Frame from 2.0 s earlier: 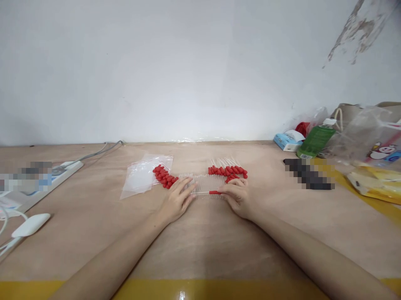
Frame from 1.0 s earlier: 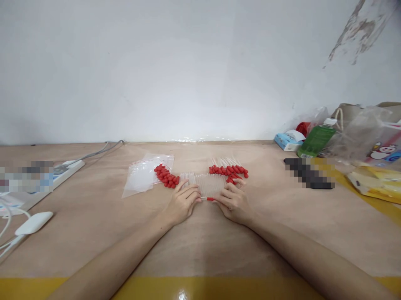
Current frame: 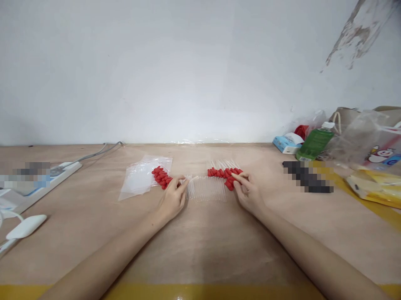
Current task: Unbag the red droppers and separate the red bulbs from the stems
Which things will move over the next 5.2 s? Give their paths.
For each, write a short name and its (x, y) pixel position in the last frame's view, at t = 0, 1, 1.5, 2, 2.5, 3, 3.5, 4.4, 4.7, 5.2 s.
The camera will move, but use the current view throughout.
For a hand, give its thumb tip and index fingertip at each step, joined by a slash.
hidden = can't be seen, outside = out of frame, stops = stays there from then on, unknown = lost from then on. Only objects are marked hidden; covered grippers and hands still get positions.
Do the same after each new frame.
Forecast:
red dropper bulb: hidden hidden hidden (217, 167) (220, 190) (217, 198) (229, 190) (237, 177) (236, 176) hidden
clear dropper stem: hidden hidden hidden (211, 162) (207, 187) (207, 198) (197, 191) (198, 187) hidden hidden
left hand: (185, 188)/(192, 182) (200, 201)/(207, 188) (198, 201)/(203, 189) (196, 200)/(201, 190) (199, 192)/(203, 181) (206, 196)/(207, 197) (192, 191)/(196, 189) (201, 194)/(203, 188) (203, 204)/(205, 184) (201, 203)/(204, 187)
right hand: (237, 182)/(231, 175) (240, 175)/(239, 177) (214, 170)/(217, 173) (218, 168)/(219, 170) (226, 191)/(222, 190) (219, 198)/(218, 198) (232, 192)/(227, 189) (237, 177)/(238, 179) (235, 175)/(235, 177) (211, 171)/(215, 174)

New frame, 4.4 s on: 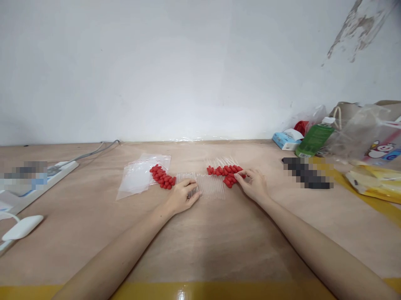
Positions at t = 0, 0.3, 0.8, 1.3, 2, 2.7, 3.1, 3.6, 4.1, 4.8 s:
red dropper bulb: hidden hidden (212, 169) (215, 166) (216, 194) (232, 171) (238, 174) (238, 174) hidden hidden
clear dropper stem: hidden hidden hidden (205, 161) (204, 194) (188, 175) (195, 183) hidden hidden hidden
red dropper bulb: hidden hidden hidden hidden hidden hidden hidden hidden (238, 168) (229, 162)
clear dropper stem: hidden hidden hidden hidden hidden hidden hidden hidden (232, 160) (219, 155)
left hand: (200, 192)/(201, 186) (202, 202)/(203, 182) (200, 201)/(202, 185) (197, 192)/(197, 173) (204, 194)/(207, 192) (186, 183)/(193, 174) (194, 183)/(197, 179) (202, 200)/(204, 187) (201, 201)/(203, 184) (199, 197)/(199, 175)
right hand: (236, 175)/(237, 177) (234, 172)/(234, 174) (210, 169)/(213, 171) (216, 169)/(215, 169) (214, 195)/(215, 194) (235, 178)/(229, 170) (239, 173)/(241, 172) (241, 171)/(240, 174) (238, 169)/(238, 170) (230, 166)/(227, 165)

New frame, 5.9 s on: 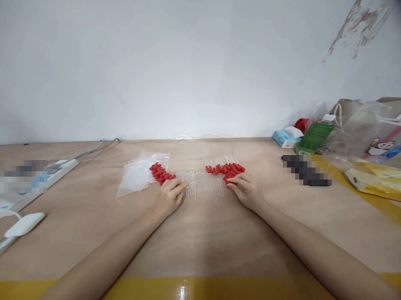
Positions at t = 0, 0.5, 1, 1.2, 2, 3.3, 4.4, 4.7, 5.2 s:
red dropper bulb: (228, 181) (245, 167) (238, 173) (241, 173) hidden hidden hidden hidden hidden
red dropper bulb: hidden hidden hidden hidden (232, 165) (213, 195) (238, 171) (240, 171) hidden
clear dropper stem: hidden hidden hidden hidden (225, 159) (203, 195) (195, 180) hidden hidden
left hand: (185, 187)/(190, 183) (193, 180)/(198, 177) (205, 195)/(204, 182) (205, 196)/(205, 182) (205, 195)/(205, 182) (202, 195)/(202, 194) (198, 185)/(199, 181) (204, 198)/(203, 178) (202, 198)/(206, 183)
right hand: (231, 184)/(228, 182) (246, 169)/(247, 167) (235, 174)/(235, 171) (243, 167)/(243, 166) (231, 163)/(235, 167) (216, 195)/(215, 196) (237, 170)/(237, 171) (244, 165)/(242, 167) (234, 165)/(236, 166)

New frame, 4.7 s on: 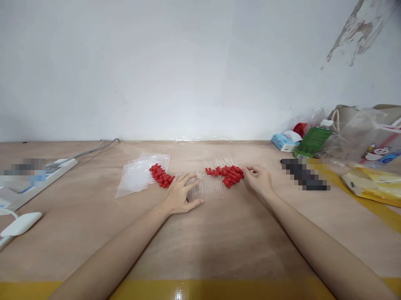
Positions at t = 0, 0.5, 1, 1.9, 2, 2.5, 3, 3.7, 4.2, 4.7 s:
red dropper bulb: hidden (235, 168) (235, 165) (217, 193) (216, 192) (215, 197) (243, 167) (241, 170) hidden hidden
clear dropper stem: hidden hidden (228, 158) (205, 193) (204, 193) (204, 196) (187, 175) (196, 181) hidden hidden
left hand: (203, 200)/(203, 179) (201, 200)/(206, 184) (201, 199)/(203, 183) (200, 193)/(205, 190) (201, 194)/(204, 192) (200, 196)/(202, 195) (184, 182)/(191, 176) (200, 191)/(201, 184) stops
right hand: (244, 168)/(242, 169) (233, 167)/(236, 169) (236, 164)/(236, 167) (219, 193)/(215, 191) (217, 195)/(213, 191) (220, 196)/(216, 196) (244, 172)/(240, 167) (240, 170)/(239, 170) (242, 168)/(243, 171) (242, 166)/(243, 169)

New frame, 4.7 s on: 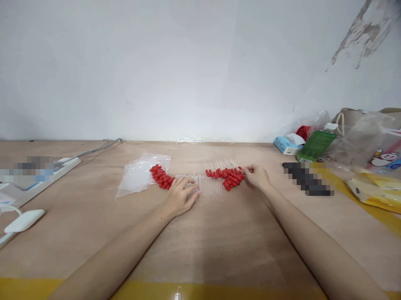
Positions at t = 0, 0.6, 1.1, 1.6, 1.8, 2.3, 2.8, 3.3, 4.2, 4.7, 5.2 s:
red dropper bulb: (246, 170) (214, 184) (213, 194) (213, 198) (215, 197) (246, 166) (244, 173) (242, 176) hidden hidden hidden
clear dropper stem: (237, 164) (201, 183) (201, 193) (203, 197) (203, 196) (194, 178) (200, 182) hidden hidden hidden hidden
red dropper bulb: hidden hidden hidden hidden hidden hidden hidden (242, 172) (249, 168) (215, 189) (210, 196)
clear dropper stem: hidden hidden hidden hidden hidden hidden hidden (236, 163) (243, 161) (203, 187) (201, 196)
left hand: (198, 191)/(200, 188) (193, 186)/(197, 179) (195, 192)/(196, 193) (196, 194)/(196, 195) (195, 194)/(196, 195) (192, 182)/(195, 183) (202, 188)/(204, 185) (198, 191)/(201, 185) (200, 202)/(207, 192) (196, 190)/(201, 182) (199, 195)/(200, 195)
right hand: (243, 168)/(244, 171) (219, 186)/(218, 185) (213, 194)/(213, 195) (214, 197)/(219, 198) (217, 196)/(220, 197) (248, 168)/(246, 166) (246, 175)/(246, 176) (245, 179)/(243, 177) (249, 167)/(250, 172) (218, 190)/(217, 190) (215, 196)/(213, 196)

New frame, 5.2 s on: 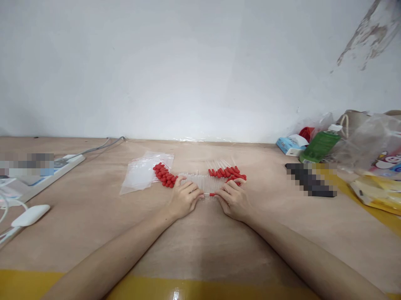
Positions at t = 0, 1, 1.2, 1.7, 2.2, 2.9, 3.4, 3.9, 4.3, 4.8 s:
red dropper bulb: (213, 195) (250, 165) (246, 170) (243, 175) hidden hidden hidden hidden hidden hidden
clear dropper stem: (204, 195) (203, 176) (204, 180) hidden hidden hidden hidden hidden hidden hidden
red dropper bulb: hidden hidden hidden hidden (238, 168) (232, 173) (217, 200) (214, 203) (216, 204) (242, 171)
clear dropper stem: hidden hidden hidden hidden (232, 162) (222, 168) (207, 199) (204, 203) (205, 203) (195, 175)
left hand: (202, 193)/(203, 194) (197, 182)/(204, 179) (203, 184)/(207, 186) (206, 195)/(207, 186) (199, 196)/(201, 192) (196, 193)/(198, 179) (204, 201)/(208, 196) (202, 202)/(206, 201) (203, 203)/(207, 202) (188, 186)/(198, 177)
right hand: (218, 194)/(216, 195) (251, 167)/(253, 165) (248, 172)/(249, 173) (246, 174)/(245, 175) (234, 168)/(239, 170) (234, 172)/(233, 173) (219, 203)/(216, 201) (219, 202)/(219, 204) (222, 204)/(218, 205) (246, 174)/(243, 170)

